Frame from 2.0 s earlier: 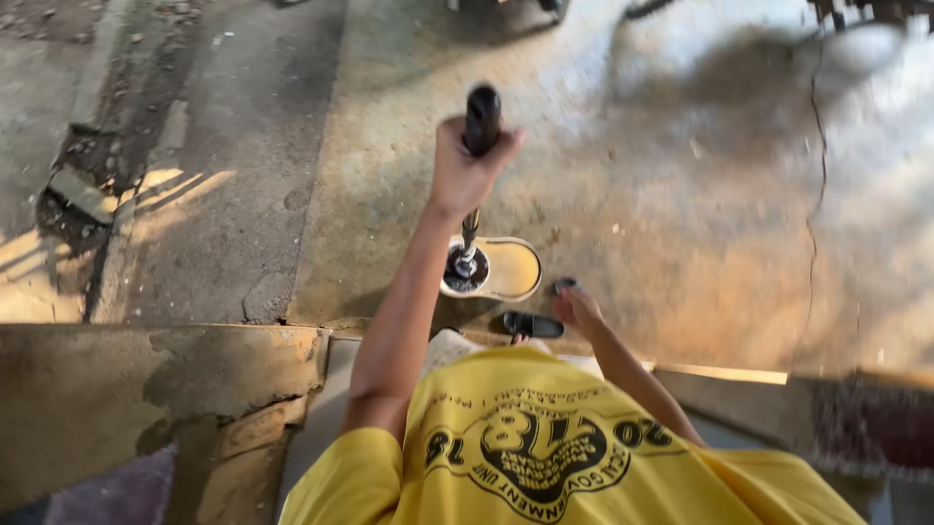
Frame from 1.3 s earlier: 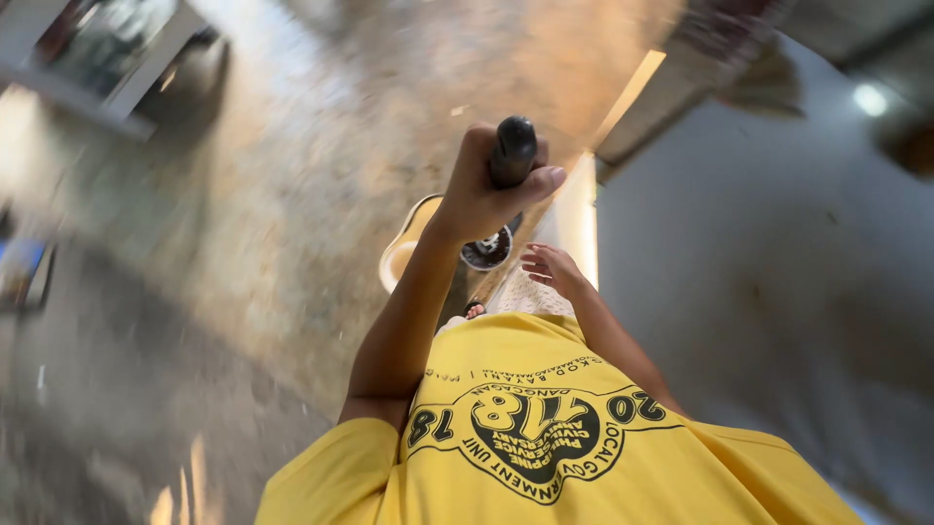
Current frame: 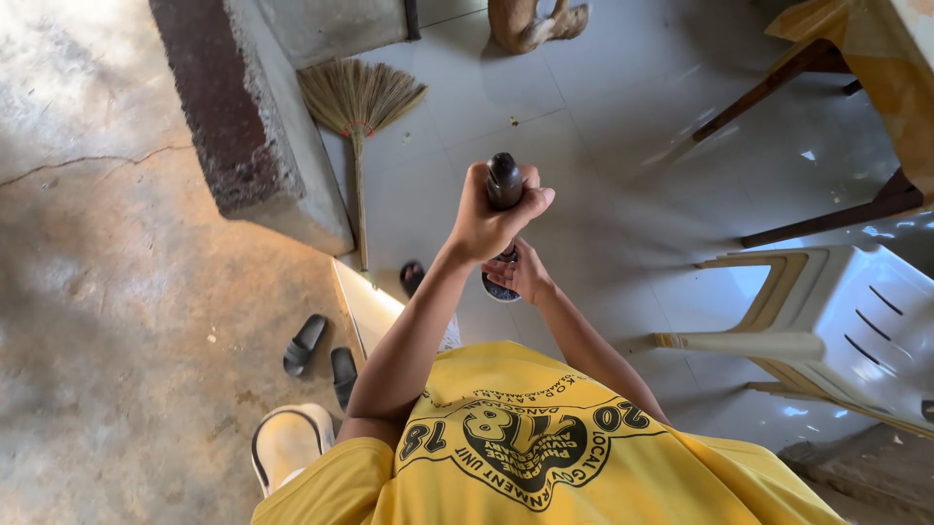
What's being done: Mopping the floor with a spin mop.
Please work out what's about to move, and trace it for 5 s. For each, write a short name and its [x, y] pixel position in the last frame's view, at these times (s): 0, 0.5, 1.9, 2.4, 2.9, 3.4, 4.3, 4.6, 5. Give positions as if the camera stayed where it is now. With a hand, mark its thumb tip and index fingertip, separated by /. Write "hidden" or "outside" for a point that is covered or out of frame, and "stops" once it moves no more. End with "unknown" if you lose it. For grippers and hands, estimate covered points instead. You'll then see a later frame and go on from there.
spin mop with black and steel handle: [502, 241] outside outside outside outside outside outside outside outside
left hand: [544, 195]/[509, 214] outside outside outside outside outside outside outside outside
right hand: [513, 235]/[494, 249] outside outside outside outside outside outside outside outside

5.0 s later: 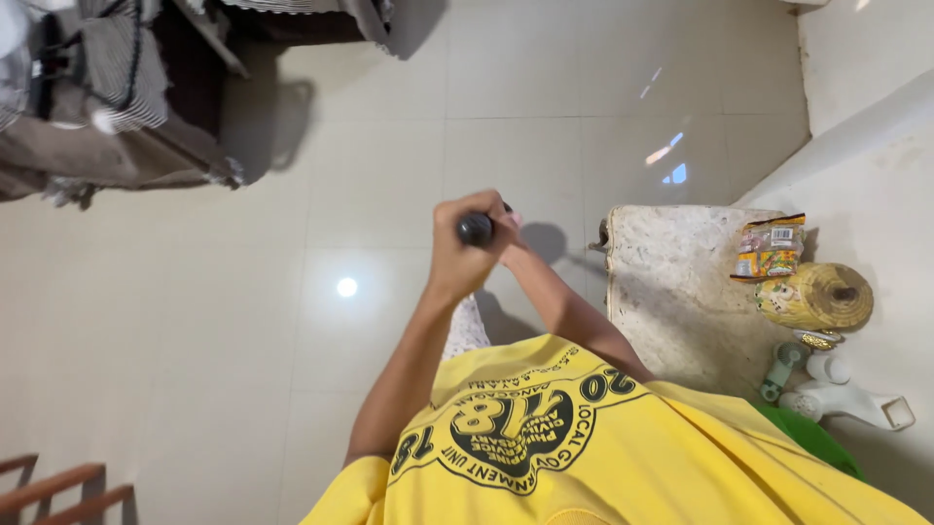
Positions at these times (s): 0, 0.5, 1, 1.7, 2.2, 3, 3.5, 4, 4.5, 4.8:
spin mop with black and steel handle: [482, 225] outside outside outside outside outside outside outside outside outside
left hand: [513, 220]/[502, 231] outside outside outside outside outside outside outside outside outside
right hand: [522, 175]/[514, 177] [464, 23]/[459, 27] outside outside outside outside outside outside outside outside

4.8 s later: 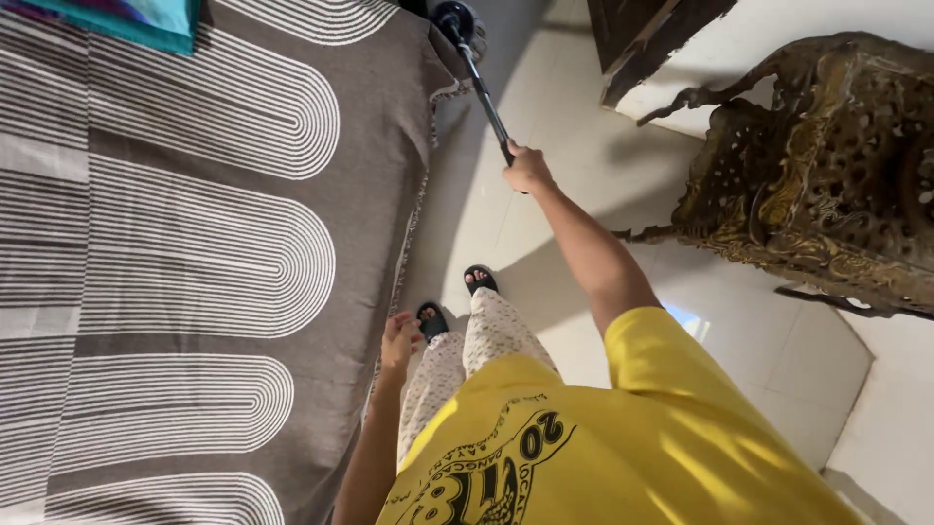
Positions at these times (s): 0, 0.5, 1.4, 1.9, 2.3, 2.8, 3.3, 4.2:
spin mop with black and steel handle: [480, 88] [546, 107] [597, 276] [595, 139] [607, 140] [609, 303] [608, 361] [568, 235]
left hand: [412, 323]/[410, 315] [444, 305]/[443, 297] [454, 318]/[458, 306] [426, 317]/[424, 306] [435, 327]/[434, 316] [420, 372]/[422, 358] [426, 398]/[428, 385] [420, 359]/[420, 348]
right hand: [509, 171]/[511, 139] [584, 185]/[591, 163] [623, 375]/[635, 341] [606, 216]/[616, 194] [622, 226]/[634, 203] [625, 396]/[638, 371] [611, 441]/[627, 419] [595, 329]/[596, 289]

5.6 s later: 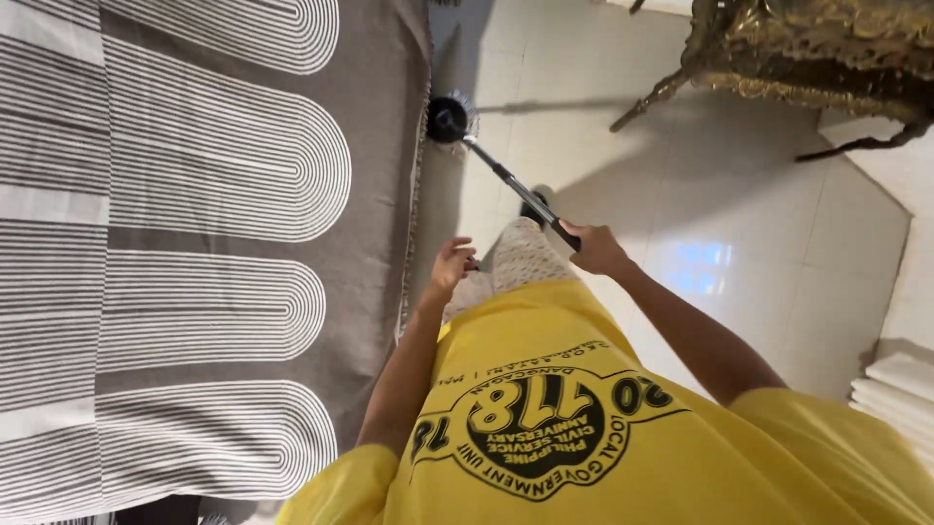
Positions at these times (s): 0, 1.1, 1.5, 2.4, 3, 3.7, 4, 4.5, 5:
spin mop with black and steel handle: [502, 172] [699, 229] [691, 201] [693, 209] [688, 177] [648, 73] [632, 89] [670, 28] [640, 35]
left hand: [469, 250]/[468, 241] [612, 287]/[608, 277] [608, 290]/[603, 281] [626, 276]/[623, 268] [586, 241]/[584, 233] [476, 221]/[477, 214] [499, 207]/[501, 202] [466, 214]/[467, 209] [453, 232]/[455, 228]
right hand: [575, 257]/[560, 219] [807, 303]/[797, 273] [787, 270]/[769, 240] [771, 302]/[765, 285] [707, 260]/[699, 244] [609, 142]/[611, 142] [589, 146]/[592, 150] [633, 62]/[637, 60] [578, 88]/[583, 84]

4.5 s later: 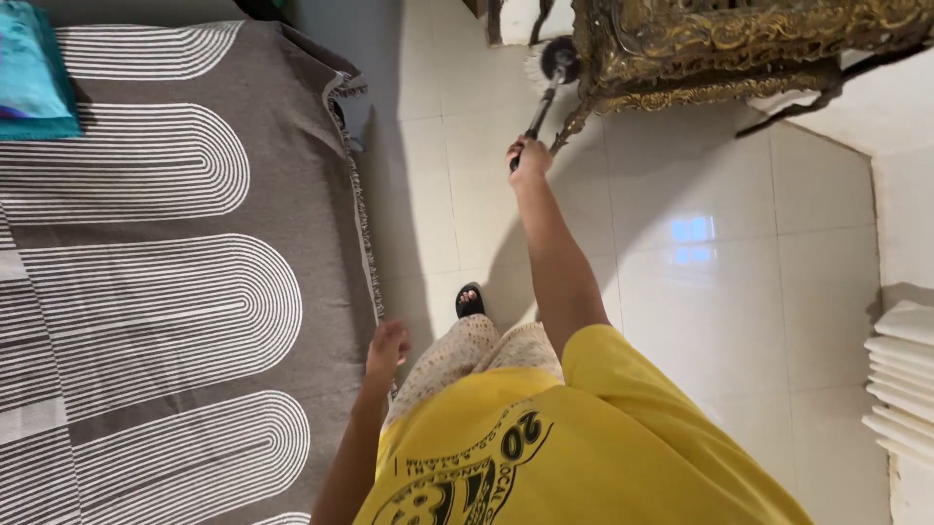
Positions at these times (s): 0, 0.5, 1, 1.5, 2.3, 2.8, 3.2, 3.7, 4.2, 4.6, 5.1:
spin mop with black and steel handle: [544, 102] [519, 112] [482, 129] [546, 119] [555, 207] [559, 273] [539, 181] [575, 202] [561, 189] stops
left hand: [402, 333]/[404, 325] [395, 352]/[398, 345] [402, 336]/[402, 328] [404, 341]/[406, 333] [449, 323]/[450, 314] [475, 314]/[476, 305] [450, 326]/[450, 316] [431, 339]/[434, 329] [437, 328]/[440, 316] stops
right hand: [521, 139]/[524, 137] [478, 174]/[482, 169] [458, 193]/[463, 186] [511, 170]/[514, 169] [567, 296]/[567, 283] [600, 369]/[598, 351] [560, 246]/[557, 248] [636, 295]/[629, 260] [602, 277]/[597, 247] [603, 277]/[595, 247] [606, 269]/[599, 240]

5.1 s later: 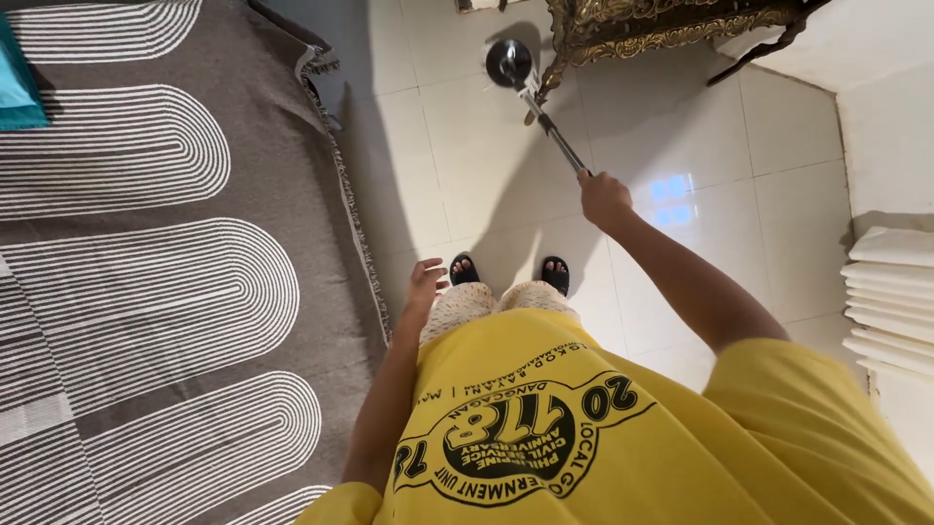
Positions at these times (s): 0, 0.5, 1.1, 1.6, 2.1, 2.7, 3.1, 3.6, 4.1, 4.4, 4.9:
spin mop with black and steel handle: [546, 122] [541, 140] [517, 142] [517, 117] [593, 229] [708, 251] [690, 143] [691, 76] [817, 173] [787, 140] [723, 89]
left hand: [440, 272]/[441, 263] [438, 271]/[440, 262] [445, 250]/[447, 242] [445, 268]/[443, 261] [609, 314]/[605, 304] [627, 336]/[621, 324] [624, 308]/[619, 300] [673, 246]/[664, 239] [742, 290]/[733, 283] [749, 288]/[739, 281] [681, 316]/[673, 311]
right hand: [593, 198]/[584, 171] [582, 225]/[580, 196] [548, 220]/[546, 205] [539, 202]/[538, 183] [621, 294]/[625, 301] [725, 326]/[720, 323] [704, 213]/[702, 213] [706, 149]/[699, 137] [876, 255]/[855, 241] [821, 211]/[808, 203] [731, 151]/[724, 146]

